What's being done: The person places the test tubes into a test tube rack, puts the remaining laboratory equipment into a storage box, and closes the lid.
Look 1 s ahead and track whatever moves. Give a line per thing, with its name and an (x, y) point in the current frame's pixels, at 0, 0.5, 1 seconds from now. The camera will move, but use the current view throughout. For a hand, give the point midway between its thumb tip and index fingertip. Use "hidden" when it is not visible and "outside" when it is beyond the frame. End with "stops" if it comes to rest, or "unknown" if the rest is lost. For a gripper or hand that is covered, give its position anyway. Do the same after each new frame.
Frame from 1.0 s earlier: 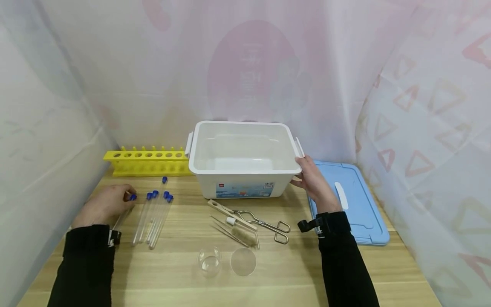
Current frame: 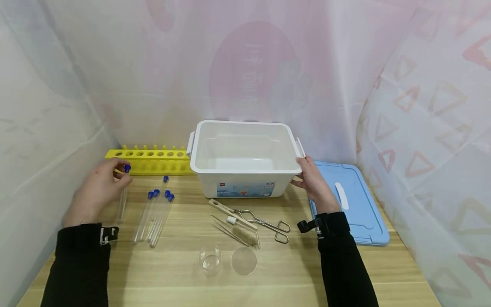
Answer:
clear test tube with blue cap: (124, 194) (119, 171) (121, 151)
left hand: (125, 170) (112, 148) (108, 132)

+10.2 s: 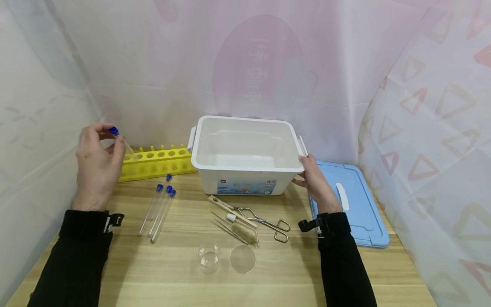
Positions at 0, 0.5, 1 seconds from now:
clear test tube with blue cap: (127, 146) (128, 148) (133, 154)
left hand: (110, 132) (114, 135) (122, 140)

